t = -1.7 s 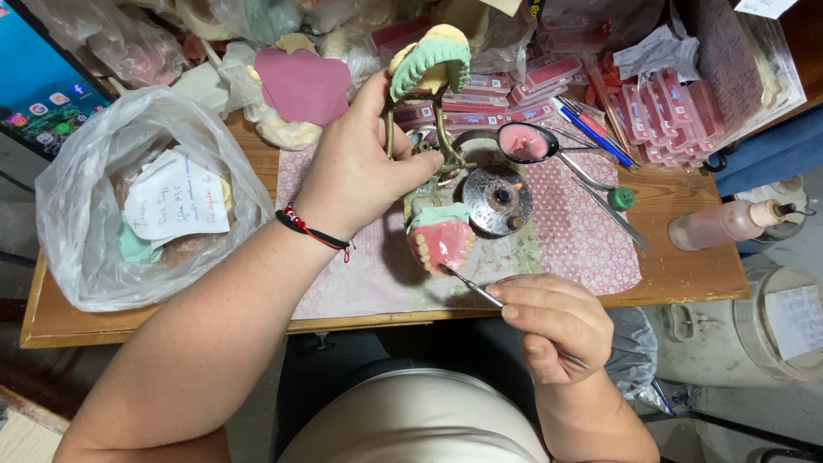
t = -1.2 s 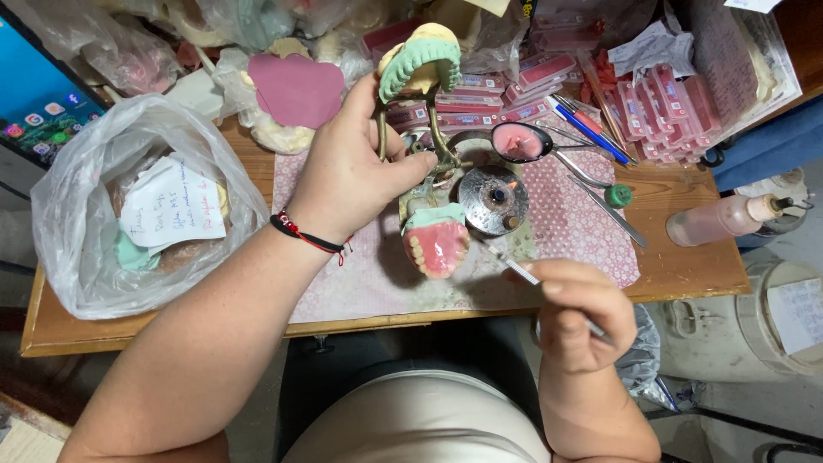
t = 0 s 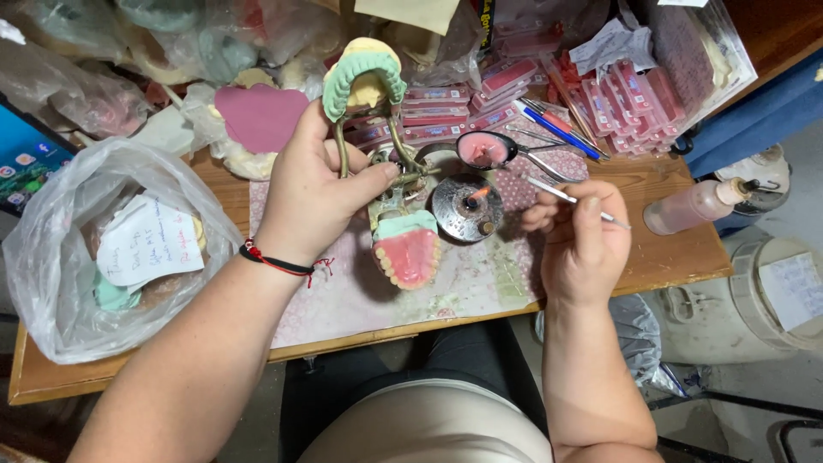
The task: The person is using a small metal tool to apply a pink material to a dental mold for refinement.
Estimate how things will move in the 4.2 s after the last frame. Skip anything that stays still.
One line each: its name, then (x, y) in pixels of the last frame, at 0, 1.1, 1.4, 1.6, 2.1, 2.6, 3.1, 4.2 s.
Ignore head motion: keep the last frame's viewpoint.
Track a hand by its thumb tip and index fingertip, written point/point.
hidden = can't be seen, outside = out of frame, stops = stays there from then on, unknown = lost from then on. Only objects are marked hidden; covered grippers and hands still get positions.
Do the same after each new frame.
thin metal wax spatula: (576, 203) (568, 179) (568, 179) (565, 179) (558, 175) (556, 169) (546, 199) (548, 217)
right hand: (587, 196)/(571, 193) (585, 172)/(570, 171) (585, 171)/(570, 173) (581, 173)/(566, 172) (582, 170)/(566, 171) (592, 162)/(565, 163) (572, 189)/(551, 193) (588, 209)/(559, 212)

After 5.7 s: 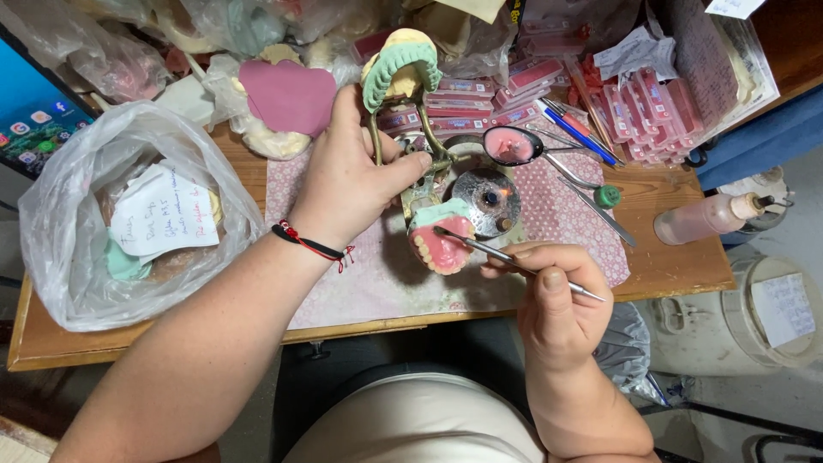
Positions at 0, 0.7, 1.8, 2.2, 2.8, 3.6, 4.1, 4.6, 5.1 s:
thin metal wax spatula: (518, 264) (520, 272) (596, 184) (579, 185) (572, 176) (562, 210) (523, 252) (529, 264) (532, 283)
right hand: (549, 270)/(525, 265) (549, 285)/(526, 271) (614, 179)/(597, 177) (600, 180)/(582, 179) (603, 176)/(583, 174) (585, 208)/(568, 205) (555, 254)/(533, 251) (557, 270)/(535, 262) (562, 301)/(535, 281)

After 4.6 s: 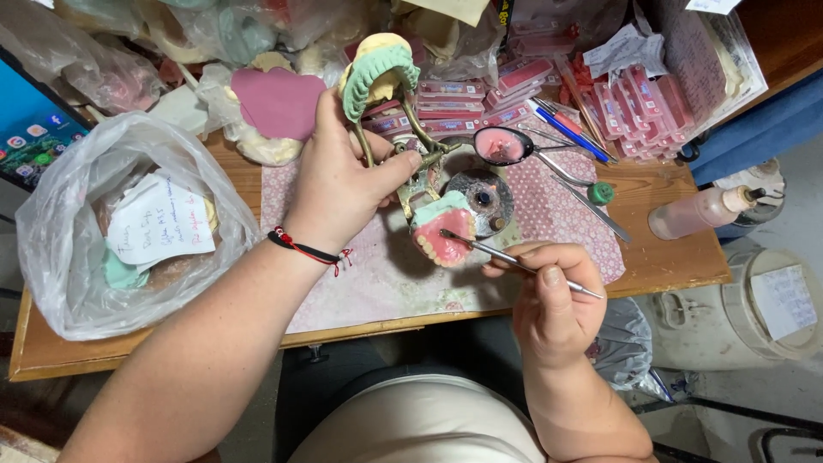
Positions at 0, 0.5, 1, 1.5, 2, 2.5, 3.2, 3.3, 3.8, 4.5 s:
thin metal wax spatula: (521, 265) (523, 283) (503, 293) (502, 293) (504, 302) (503, 308) (501, 311) (504, 307) (551, 226) (546, 224)
right hand: (548, 270)/(527, 262) (553, 300)/(526, 281) (522, 322)/(499, 290) (518, 321)/(495, 290) (521, 326)/(497, 299) (518, 337)/(498, 307) (517, 339)/(495, 314) (518, 334)/(499, 310) (569, 224)/(554, 221) (561, 222)/(546, 220)

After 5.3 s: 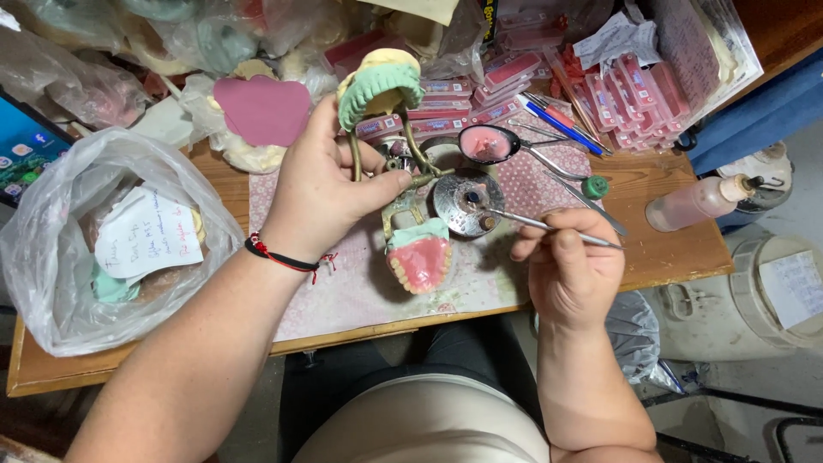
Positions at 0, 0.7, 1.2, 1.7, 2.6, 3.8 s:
metal articulator with dental molds: (401, 185) (402, 191) (402, 191) (402, 189) (394, 175) (358, 204)
thin metal wax spatula: (550, 228) (517, 240) (506, 238) (500, 238) (582, 196) (555, 223)
left hand: (410, 176)/(372, 97) (412, 182)/(383, 99) (414, 184)/(384, 100) (410, 184)/(373, 95) (399, 166)/(360, 96) (351, 198)/(331, 147)
right hand: (562, 233)/(552, 223) (547, 226)/(526, 230) (537, 223)/(517, 230) (526, 223)/(510, 229) (589, 195)/(575, 184) (555, 225)/(558, 222)

